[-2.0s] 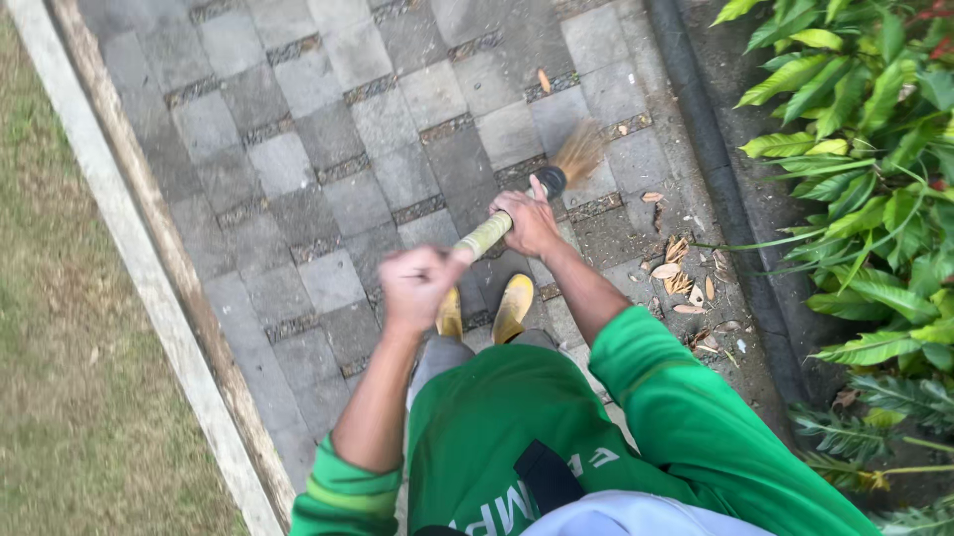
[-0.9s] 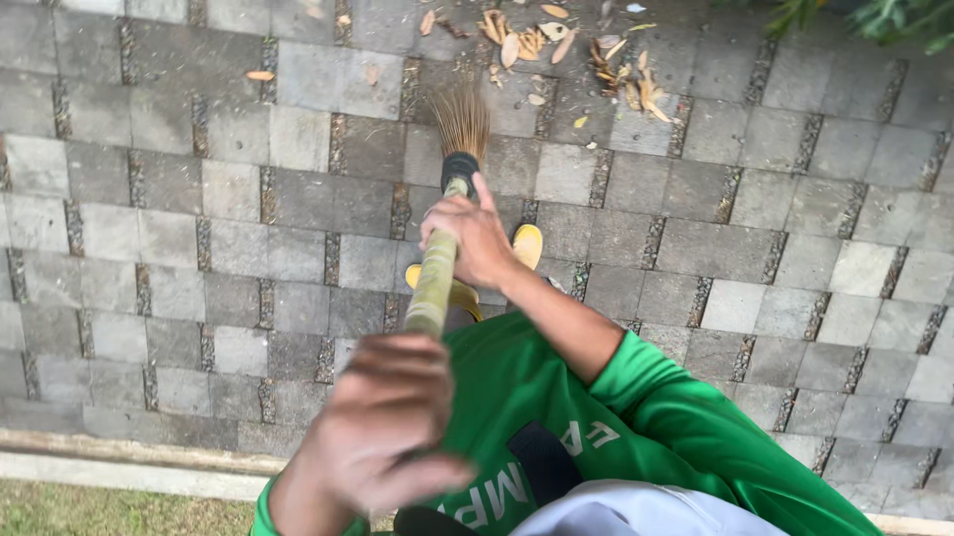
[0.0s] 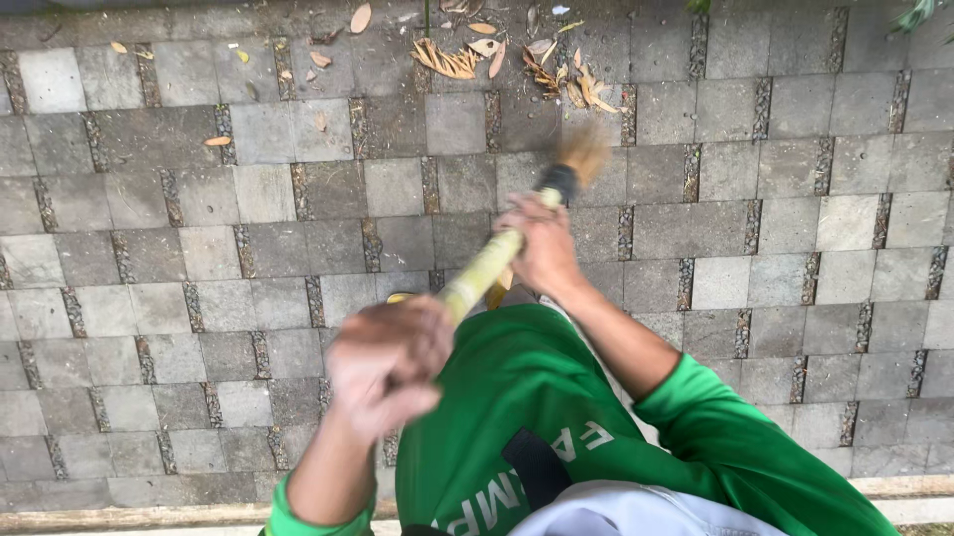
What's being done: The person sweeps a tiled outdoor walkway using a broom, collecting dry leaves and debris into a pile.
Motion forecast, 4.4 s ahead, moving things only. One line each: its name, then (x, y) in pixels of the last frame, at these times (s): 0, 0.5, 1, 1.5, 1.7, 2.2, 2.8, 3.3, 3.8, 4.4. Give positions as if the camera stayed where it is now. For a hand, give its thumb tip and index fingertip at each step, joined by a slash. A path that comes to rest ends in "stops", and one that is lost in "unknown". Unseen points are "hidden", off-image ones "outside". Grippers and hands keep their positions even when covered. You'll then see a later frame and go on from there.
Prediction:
stick broom with pale green handle: (514, 238) (466, 169) (470, 151) (424, 75) (540, 60) outside outside outside (273, 61) (13, 113)
left hand: (452, 385)/(413, 383) (610, 303)/(545, 314) (440, 200)/(394, 231) (325, 156)/(303, 149) (472, 59)/(441, 76) outside outside outside (44, 34)/(90, 84) outside
right hand: (502, 251)/(501, 232) (459, 193)/(451, 179) (458, 189)/(454, 178) (437, 153)/(434, 131) (525, 110)/(527, 99) (448, 74)/(443, 47) (382, 30)/(375, 12) (353, 53)/(338, 45) (352, 131)/(330, 126) (164, 169)/(150, 153)

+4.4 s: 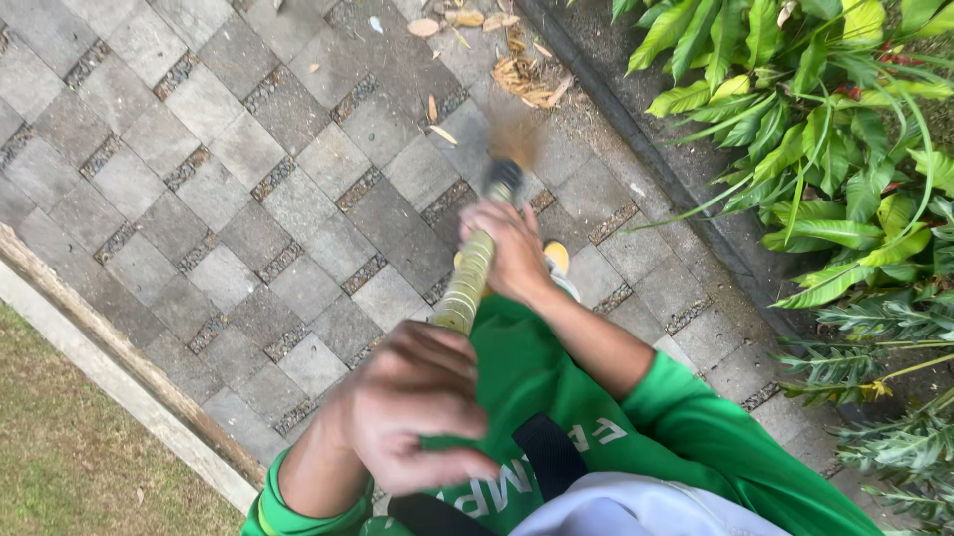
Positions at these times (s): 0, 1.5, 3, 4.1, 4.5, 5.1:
stick broom with pale green handle: (483, 238) outside outside outside outside outside
left hand: (498, 441)/(468, 420) outside outside outside outside outside
right hand: (466, 254)/(473, 240) outside (274, 51)/(282, 35) outside outside outside

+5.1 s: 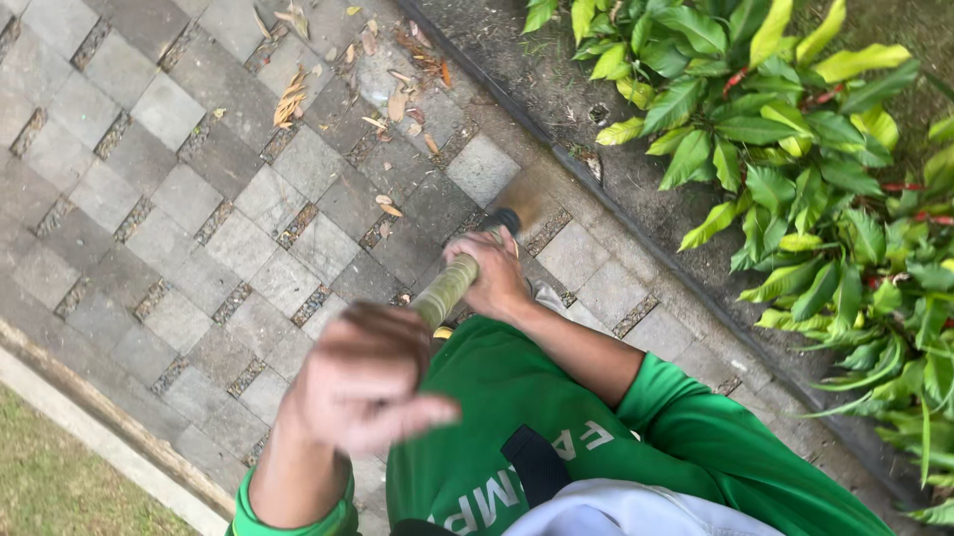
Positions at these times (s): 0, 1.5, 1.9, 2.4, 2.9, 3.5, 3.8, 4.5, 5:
stick broom with pale green handle: (468, 265) (403, 137) (387, 151) (466, 341) (528, 346) (503, 360) (510, 288) (469, 233) (388, 256)
left hand: (462, 418)/(378, 407) (499, 227)/(441, 262) (454, 216)/(436, 271) (602, 423)/(582, 452) (611, 371)/(627, 393) (531, 269)/(556, 290) (640, 423)/(646, 408) (531, 349)/(548, 336) (409, 329)/(422, 334)
right hand: (449, 277)/(450, 263) (419, 181)/(413, 165) (423, 179)/(410, 171) (490, 328)/(480, 316) (564, 329)/(546, 329) (546, 335)/(532, 344) (543, 277)/(530, 285) (494, 231)/(480, 230) (429, 256)/(414, 259)

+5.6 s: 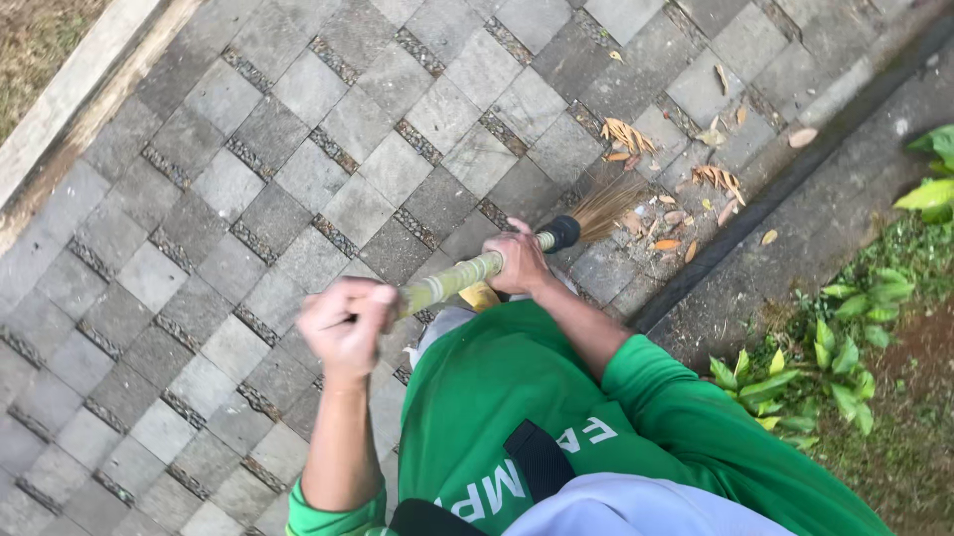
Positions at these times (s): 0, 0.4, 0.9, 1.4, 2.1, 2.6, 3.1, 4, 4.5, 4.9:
stick broom with pale green handle: (504, 259) (535, 172) (608, 57) (679, 33) (711, 161) outside (781, 160) outside outside outside
left hand: (396, 285)/(393, 299) (552, 242)/(528, 245) (653, 148)/(635, 134) (726, 57)/(704, 42) (823, 30)/(784, 37) outside (876, 87)/(874, 38) outside outside outside
right hand: (483, 270)/(487, 258) (497, 197)/(515, 187) (533, 112)/(554, 105) (588, 83)/(611, 81) (633, 177)/(649, 170) (792, 10)/(807, 19) (694, 161)/(701, 166) (783, 27)/(797, 25) (748, 39)/(762, 38) outside

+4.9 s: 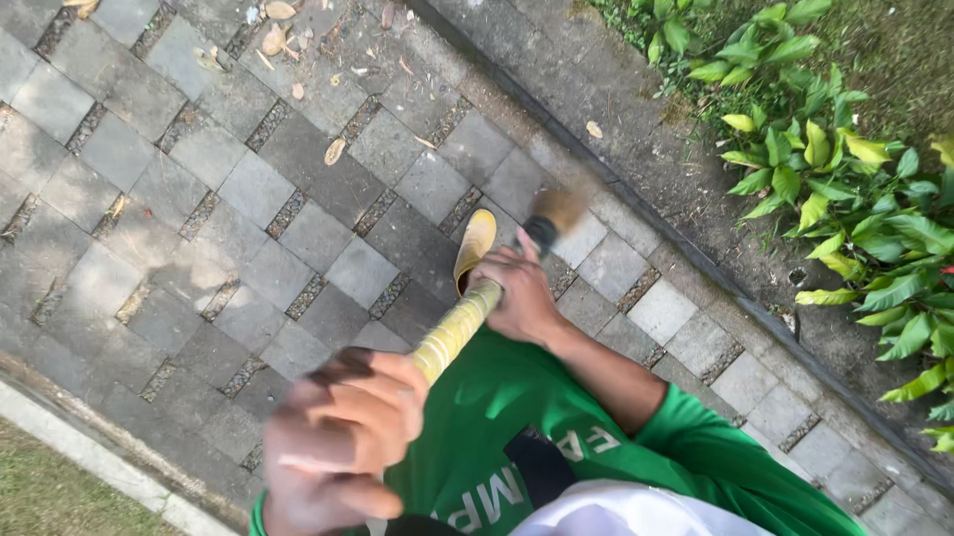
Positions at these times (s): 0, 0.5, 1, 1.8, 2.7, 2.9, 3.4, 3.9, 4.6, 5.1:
stick broom with pale green handle: (489, 289) (398, 142) (392, 103) (272, 105) (229, 4) outside outside outside outside outside
left hand: (417, 415)/(365, 418) (482, 387)/(415, 369) (478, 180)/(424, 200) (341, 229)/(240, 245) outside outside outside outside outside outside
right hand: (478, 304)/(480, 286) (394, 197)/(393, 178) (394, 158)/(390, 145) (294, 182)/(301, 163) (285, 91)/(285, 72) (228, 29)/(222, 13) (247, 31)/(244, 7) outside outside outside

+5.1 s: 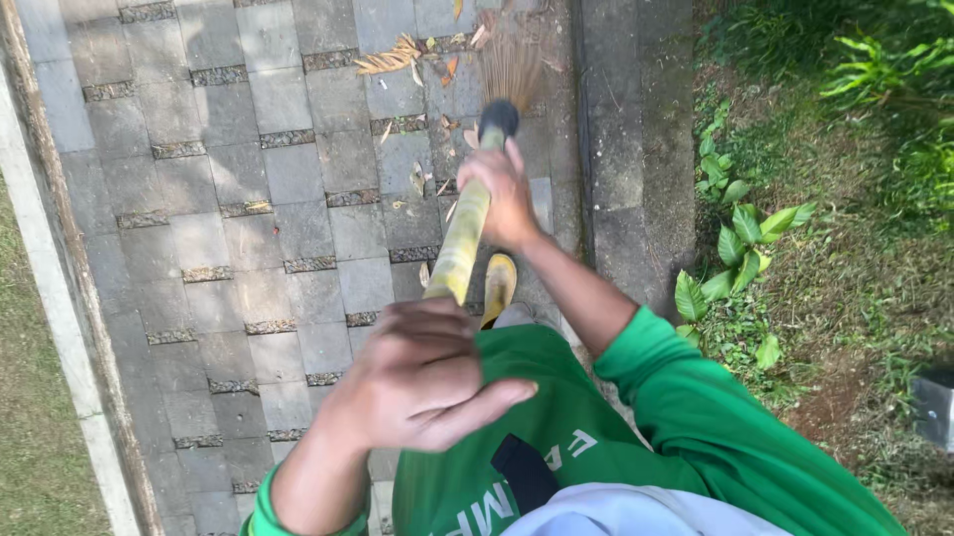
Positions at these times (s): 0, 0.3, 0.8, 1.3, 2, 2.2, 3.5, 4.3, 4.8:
stick broom with pale green handle: (479, 191) (491, 211) (485, 322) (486, 343) (515, 282) (517, 362) (478, 275) (330, 340) (322, 248)
left hand: (521, 383)/(444, 392) (534, 338)/(478, 374) (527, 428)/(493, 468) (485, 500)/outside (529, 443)/(542, 440) outside (470, 443)/(491, 443) (260, 494)/(293, 496) (256, 384)/(276, 388)
right hand: (461, 210)/(467, 187) (493, 240)/(482, 225) (512, 300)/(494, 290) (505, 320)/(493, 315) (547, 277)/(536, 274) (554, 336)/(540, 337) (514, 265)/(500, 261) (400, 327)/(385, 314) (385, 240)/(371, 241)

